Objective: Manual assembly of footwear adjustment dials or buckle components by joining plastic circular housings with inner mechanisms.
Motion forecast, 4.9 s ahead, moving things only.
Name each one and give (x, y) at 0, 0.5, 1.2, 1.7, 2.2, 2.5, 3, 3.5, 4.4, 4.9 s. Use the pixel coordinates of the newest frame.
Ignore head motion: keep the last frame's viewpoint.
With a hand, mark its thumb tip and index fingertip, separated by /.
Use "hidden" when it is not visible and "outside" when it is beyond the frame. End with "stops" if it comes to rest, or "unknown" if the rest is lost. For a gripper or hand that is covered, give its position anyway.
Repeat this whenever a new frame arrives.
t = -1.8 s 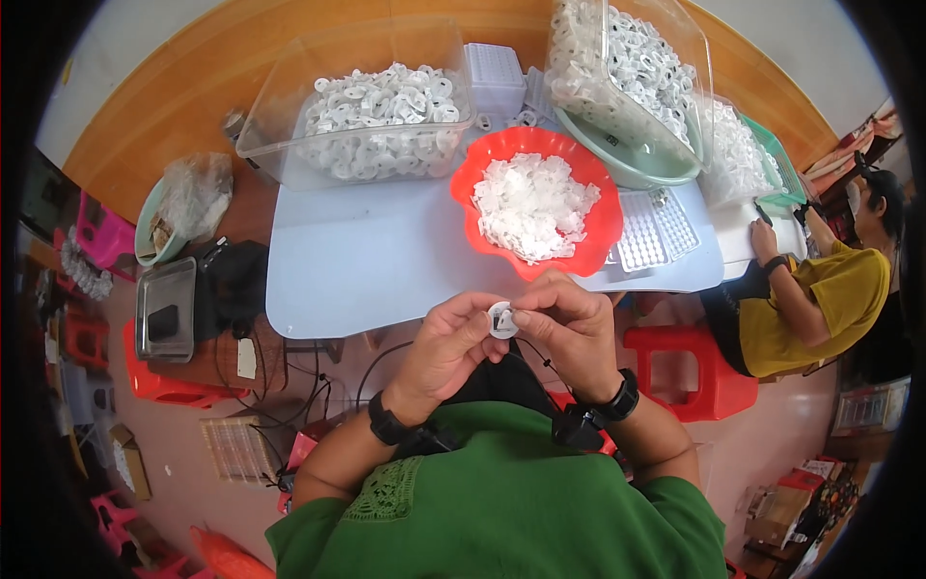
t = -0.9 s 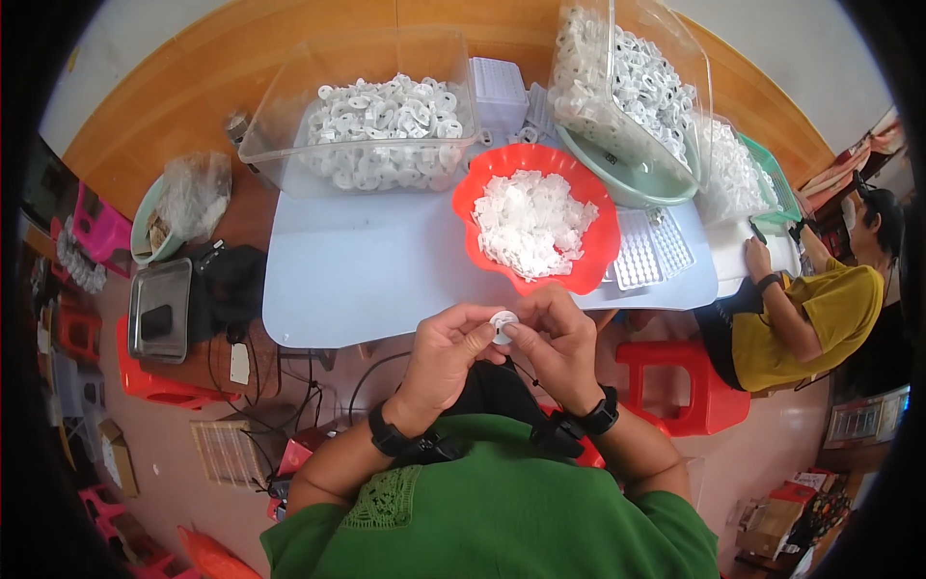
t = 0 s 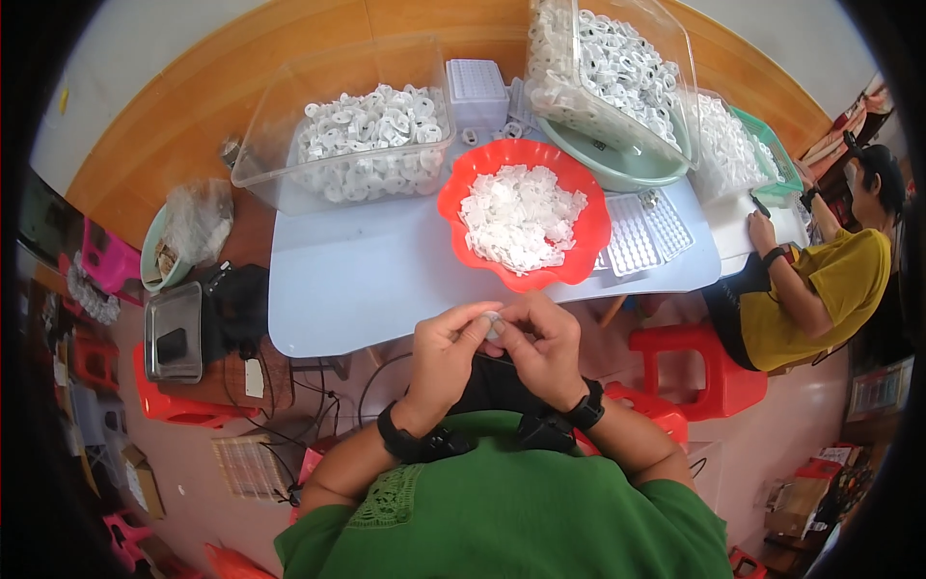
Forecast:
white round plastic housing: hidden hidden hidden hidden (551, 301) (508, 319) (467, 308) (483, 304) (514, 339) (518, 342)
left hand: (486, 320)/(497, 304) (485, 318)/(496, 302) (441, 275)/(466, 264) (439, 297)/(457, 284) (531, 316)/(536, 263) (498, 331)/(509, 307) (448, 314)/(465, 298) (467, 312)/(482, 292) (507, 351)/(521, 329) (507, 353)/(525, 333)
right hand: (501, 323)/(504, 319) (507, 327)/(509, 310) (667, 133)/(669, 126) (687, 119)/(685, 129) (575, 294)/(540, 299) (531, 318)/(512, 330) (666, 218)/(664, 217) (663, 209)/(662, 206) (531, 345)/(541, 344) (527, 345)/(534, 331)

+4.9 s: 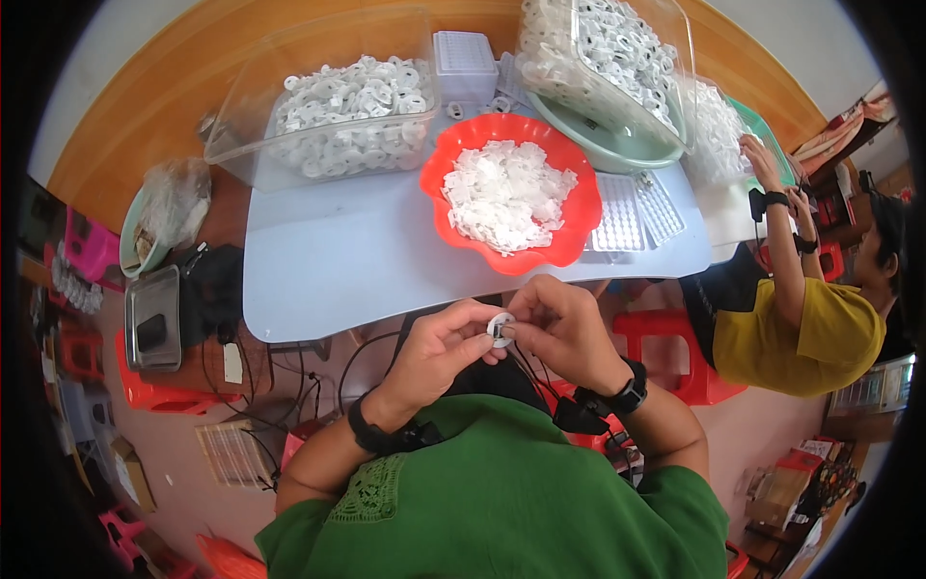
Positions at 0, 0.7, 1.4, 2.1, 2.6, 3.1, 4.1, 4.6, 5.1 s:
white round plastic housing: (501, 329) (460, 300) (484, 305) (477, 327) (478, 334) (485, 335) (486, 325) stops
small silver button cell: (502, 330) (463, 302) (485, 306) hidden hidden hidden hidden hidden hidden
left hand: (489, 341)/(508, 319) (449, 305)/(464, 284) (465, 307)/(485, 291) (463, 334)/(479, 316) (470, 342)/(483, 323) (478, 344)/(489, 327) (480, 330)/(495, 310) (479, 329)/(493, 309) (480, 332)/(489, 303)
right hand: (510, 332)/(518, 317) (653, 188)/(652, 188) (633, 235)/(627, 227) (492, 329)/(496, 322) (497, 341)/(496, 334) (496, 340)/(508, 334) (495, 325)/(498, 313) (493, 324)/(497, 309) (501, 323)/(504, 301)

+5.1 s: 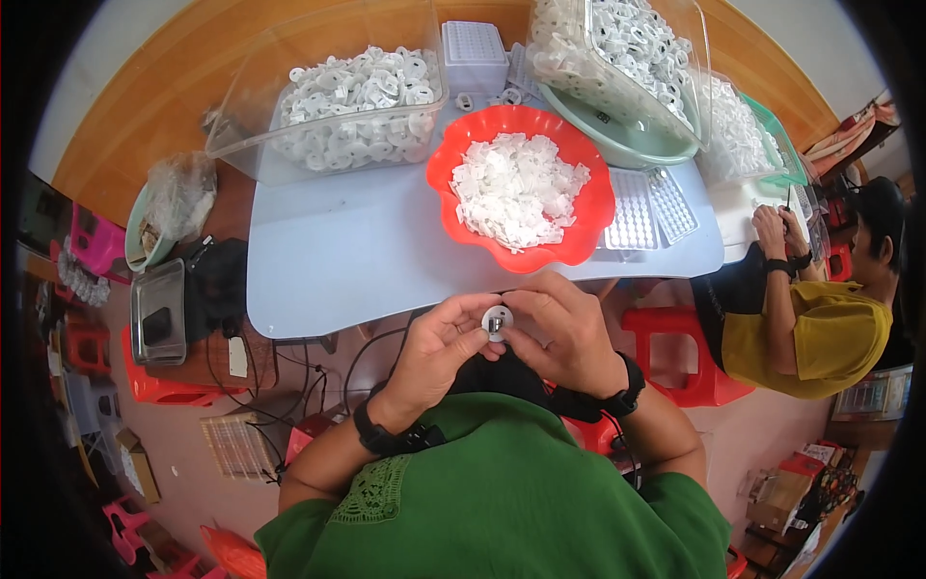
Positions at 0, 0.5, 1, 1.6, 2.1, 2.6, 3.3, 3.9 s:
white round plastic housing: (496, 321) (502, 324) (497, 331) (466, 296) (458, 291) (468, 295) (482, 300) (484, 307)
small white plastic cover: hidden hidden hidden hidden hidden (539, 255) (537, 266) (490, 303)
left hand: (490, 331)/(500, 300) (504, 338)/(513, 313) (499, 343)/(505, 322) (456, 301)/(467, 274) (444, 296)/(461, 279) unknown
right hand: (512, 322)/(515, 299) (514, 336)/(519, 331) (511, 342)/(510, 334) (540, 232)/(536, 229) (549, 212)/(539, 195) (546, 253)/(534, 235) (549, 261)/(543, 252) (504, 306)/(499, 298)

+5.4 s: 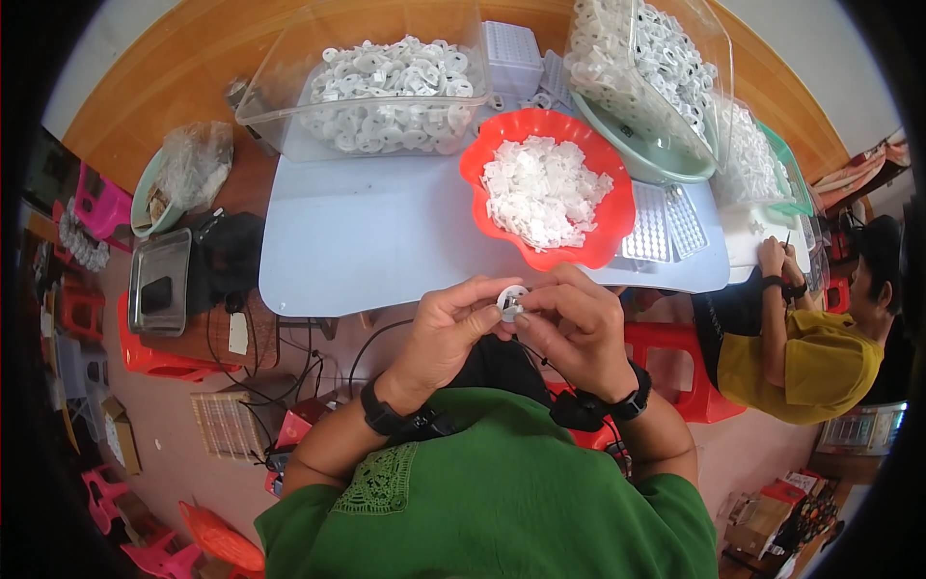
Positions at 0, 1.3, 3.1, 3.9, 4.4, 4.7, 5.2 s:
white round plastic housing: (512, 303) (510, 301) (498, 302) (488, 291) hidden hidden hidden
left hand: (502, 309)/(520, 281) (495, 307)/(515, 282) (493, 306)/(509, 284) (481, 286)/(498, 274) (441, 205)/(464, 199) (424, 231)/(445, 227) (526, 283)/(538, 233)
right hand: (530, 313)/(529, 302) (536, 310)/(537, 300) (506, 310)/(514, 299) (530, 315)/(533, 298) (705, 125)/(707, 128) (702, 123)/(703, 128) (689, 178)/(683, 180)

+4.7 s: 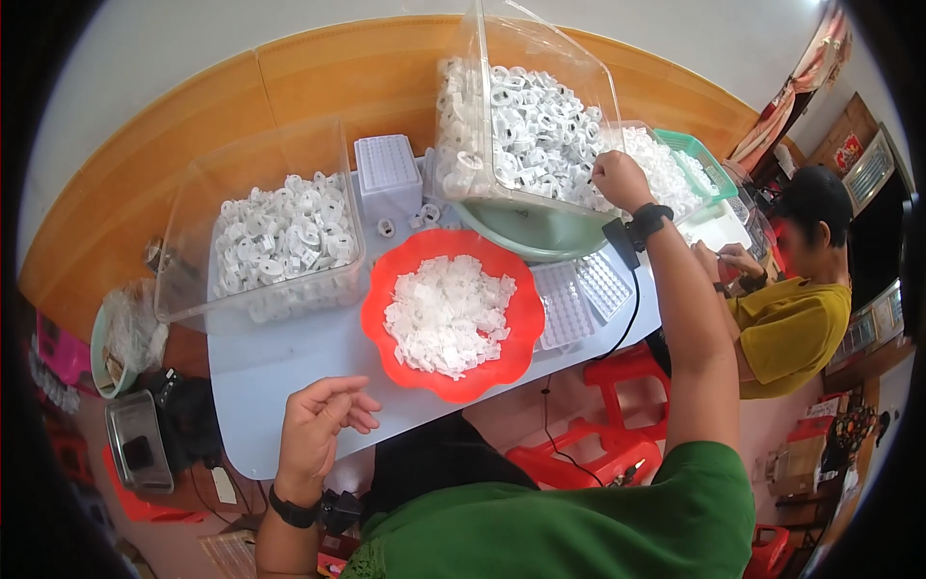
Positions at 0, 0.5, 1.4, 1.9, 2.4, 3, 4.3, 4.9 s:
white round plastic housing: hidden (564, 260) (451, 439) (443, 433) (417, 427) (425, 428) (438, 445) (442, 440)
small silver button cell: hidden hidden hidden hidden hidden hidden (439, 451) (459, 437)
left hand: (347, 395)/(364, 384) (448, 423)/(447, 374) (432, 444)/(451, 412) (428, 438)/(442, 415) (404, 433)/(416, 413) (409, 433)/(427, 414) (428, 452)/(440, 431) (435, 447)/(446, 427)
right hand: (598, 173)/(600, 177) (584, 271)/(578, 274) (488, 448)/(483, 435) (464, 453)/(461, 441) (600, 264)/(599, 264) (611, 253)/(608, 253) (458, 453)/(444, 446) (471, 442)/(469, 437)

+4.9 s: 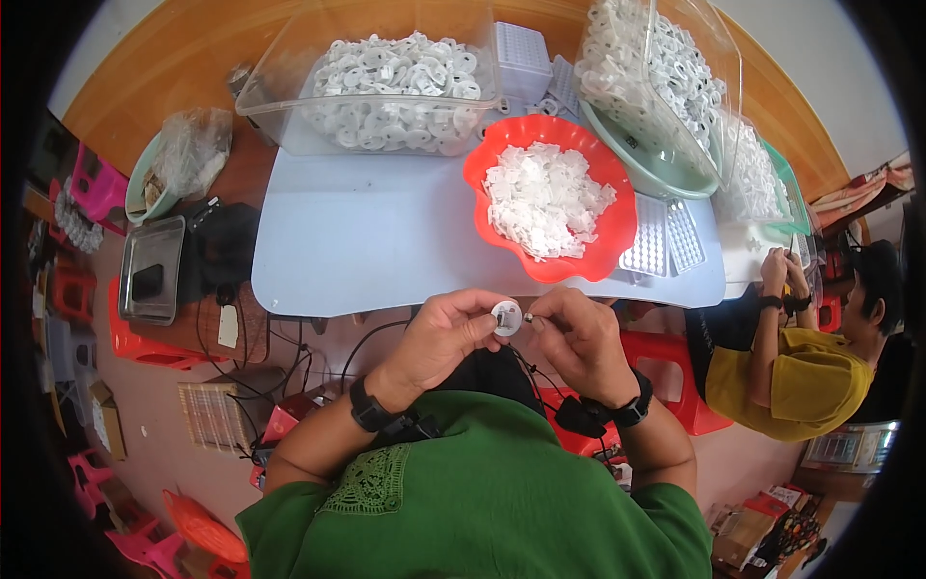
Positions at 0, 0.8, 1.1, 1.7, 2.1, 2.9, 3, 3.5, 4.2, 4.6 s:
white round plastic housing: (505, 317) (456, 311) (422, 325) (410, 398) (425, 379) (381, 351) (378, 349) (386, 352) (394, 368) (402, 366)
left hand: (496, 322)/(513, 305) (440, 312)/(459, 300) (411, 330)/(430, 315) (394, 404)/(417, 380) (408, 383)/(429, 365) (366, 353)/(387, 336) (361, 352)/(383, 336) (369, 352)/(390, 340) (376, 368)/(397, 356) (384, 367)/(404, 355)
right hand: (537, 327)/(540, 318) (551, 315)/(558, 310) (586, 344)/(589, 339) (629, 361)/(627, 357) (637, 375)/(636, 372) (632, 363)/(634, 362) (631, 366)/(632, 365) (621, 384)/(627, 381) (619, 394)/(620, 394) (609, 390)/(609, 390)

